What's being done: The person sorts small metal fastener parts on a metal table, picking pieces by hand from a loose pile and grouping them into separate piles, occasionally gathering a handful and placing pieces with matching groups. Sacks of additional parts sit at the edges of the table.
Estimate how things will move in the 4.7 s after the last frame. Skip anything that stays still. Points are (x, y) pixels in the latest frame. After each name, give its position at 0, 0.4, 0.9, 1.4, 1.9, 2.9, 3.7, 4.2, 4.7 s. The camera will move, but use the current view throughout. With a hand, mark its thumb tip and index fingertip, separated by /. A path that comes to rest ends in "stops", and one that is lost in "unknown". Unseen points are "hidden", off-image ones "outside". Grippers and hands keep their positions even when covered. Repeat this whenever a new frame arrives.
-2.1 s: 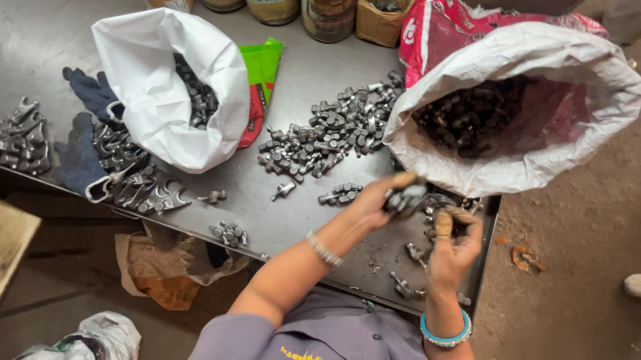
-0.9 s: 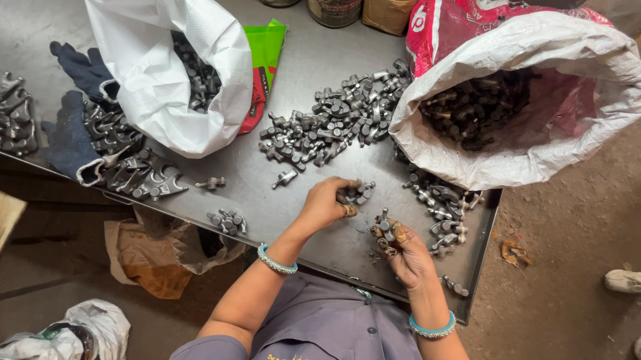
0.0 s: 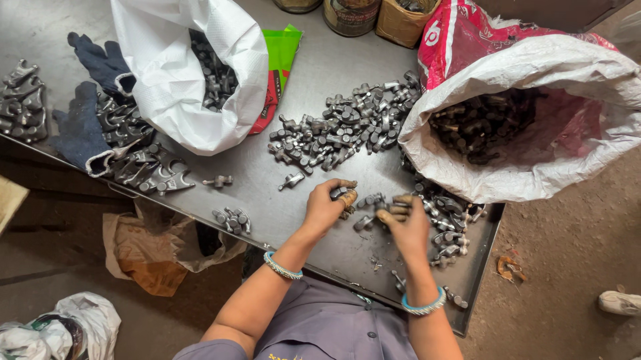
handful of small metal parts: (344, 199) (359, 211) (350, 230) (348, 224) (357, 240) (420, 178) hidden hidden hidden
small metal rocker part: hidden hidden hidden hidden hidden hidden (388, 214) (366, 214) hidden
left hand: (354, 195)/(354, 186) (366, 207)/(369, 199) (350, 208)/(361, 213) (364, 231)/(365, 217) (364, 219)/(373, 226) (414, 146)/(428, 163) (368, 216)/(371, 204) (352, 206)/(357, 210) (288, 172)/(264, 122)
right hand: (380, 212)/(394, 201) (410, 245)/(402, 233) (384, 223)/(384, 206) (396, 230)/(407, 214) (393, 230)/(392, 224) (357, 241)/(355, 224) (401, 219)/(407, 208) (376, 215)/(377, 207) (343, 159)/(325, 139)

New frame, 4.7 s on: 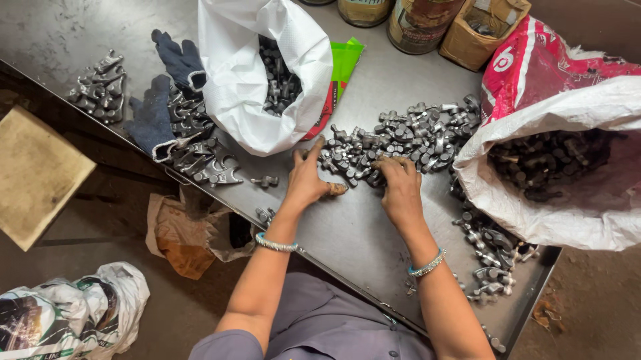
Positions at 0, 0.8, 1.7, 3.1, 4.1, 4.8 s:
handful of small metal parts: hidden hidden (375, 251) (360, 237) (387, 258) (376, 234)
left hand: (335, 188)/(319, 137) (382, 243)/(376, 201) (386, 232)/(389, 242) (367, 214)/(376, 225) (398, 229)/(407, 242) (372, 206)/(390, 221)
right hand: (393, 183)/(378, 162) (413, 253)/(423, 237) (419, 239)/(431, 213) (407, 259)/(421, 236) (436, 260)/(429, 250) (442, 244)/(442, 235)

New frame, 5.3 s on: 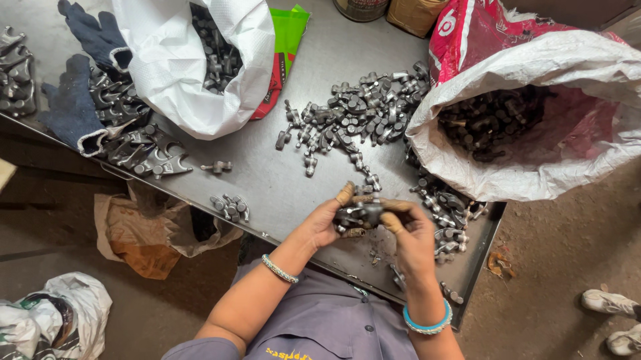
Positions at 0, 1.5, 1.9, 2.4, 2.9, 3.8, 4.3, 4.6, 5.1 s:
handful of small metal parts: (353, 217) (373, 207) (468, 149) hidden hidden hidden hidden hidden hidden
handful of small metal parts: hidden hidden hidden hidden hidden (340, 189) (286, 103) (306, 141) (330, 185)
left hand: (348, 186)/(367, 198) (385, 181)/(392, 190) (464, 122)/(475, 128) (367, 147)/(373, 121) (302, 162)/(300, 123) (335, 162)/(349, 174) (302, 102)/(287, 90) (318, 145)/(310, 134) (345, 187)/(341, 181)
right hand: (387, 216)/(389, 206) (403, 207)/(414, 196) (452, 210)/(455, 203) (387, 198)/(402, 180) (369, 192)/(375, 175) (369, 196)/(378, 180) (375, 227)/(367, 214) (358, 226)/(384, 209) (382, 222)/(383, 208)

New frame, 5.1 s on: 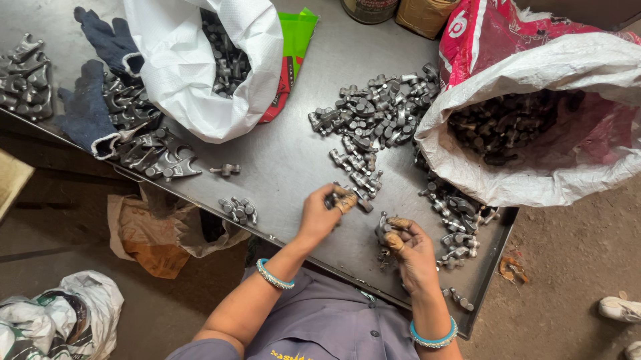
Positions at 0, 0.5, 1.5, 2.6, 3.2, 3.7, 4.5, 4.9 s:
handful of small metal parts: (339, 199) (336, 208) (360, 213) (359, 58) (348, 216) (353, 224) (341, 193) (349, 222)
left hand: (354, 201)/(350, 194) (342, 189)/(345, 189) (377, 216)/(378, 209) (374, 45)/(381, 32) (353, 204)/(357, 203) (353, 198)/(366, 200) (355, 197)/(352, 173) (343, 188)/(360, 205)
right hand: (390, 236)/(392, 222) (361, 211)/(378, 189) (388, 227)/(391, 210) (371, 195)/(384, 181) (393, 216)/(406, 205) (375, 228)/(379, 215) (400, 235)/(399, 222) (377, 212)/(383, 193)

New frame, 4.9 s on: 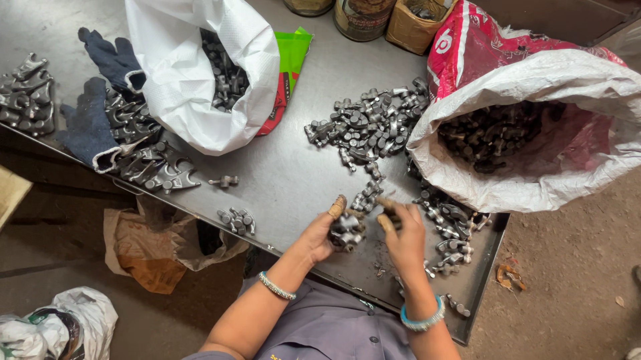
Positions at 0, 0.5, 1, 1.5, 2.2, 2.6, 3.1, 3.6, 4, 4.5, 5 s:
handful of small metal parts: (347, 231) (332, 212) (349, 223) (324, 205) (343, 231) (315, 207) (374, 217) hidden hidden hidden hidden
left hand: (340, 198)/(357, 214) (325, 186)/(341, 195) (336, 194)/(356, 203) (314, 183)/(330, 186) (334, 198)/(358, 209) (303, 186)/(321, 187) (373, 189)/(385, 197) (433, 165)/(439, 147) (329, 157)/(337, 123) (359, 220)/(362, 183) (337, 199)/(355, 211)
right hand: (374, 220)/(379, 201) (375, 229)/(390, 220) (369, 217)/(369, 203) (374, 226)/(384, 215) (366, 228)/(371, 211) (354, 216)/(364, 201) (433, 220)/(428, 209) (440, 158)/(449, 153) (365, 179)/(378, 165) (383, 243)/(392, 232) (383, 218)/(387, 200)

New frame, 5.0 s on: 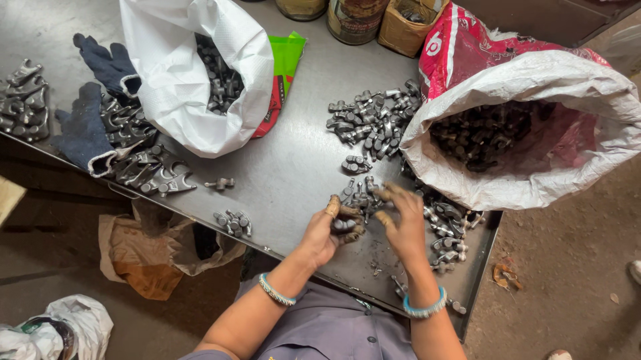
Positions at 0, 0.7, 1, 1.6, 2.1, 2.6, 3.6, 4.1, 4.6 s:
handful of small metal parts: (346, 225) (339, 224) (345, 237) (227, 197) (340, 238) (329, 211) (332, 229) (334, 236) (344, 244)
left hand: (333, 198)/(351, 210) (337, 201)/(346, 209) (359, 237)/(361, 223) (244, 191)/(239, 192) (340, 206)/(352, 222) (338, 204)/(341, 190) (339, 204)/(347, 215) (346, 217)/(352, 216) (350, 209)/(371, 223)
right hand: (379, 217)/(383, 199) (392, 239)/(397, 228) (368, 244)/(374, 221) (360, 217)/(375, 205) (389, 229)/(377, 226) (371, 227)/(373, 203) (384, 202)/(366, 179) (391, 231)/(397, 220) (375, 225)/(372, 216)

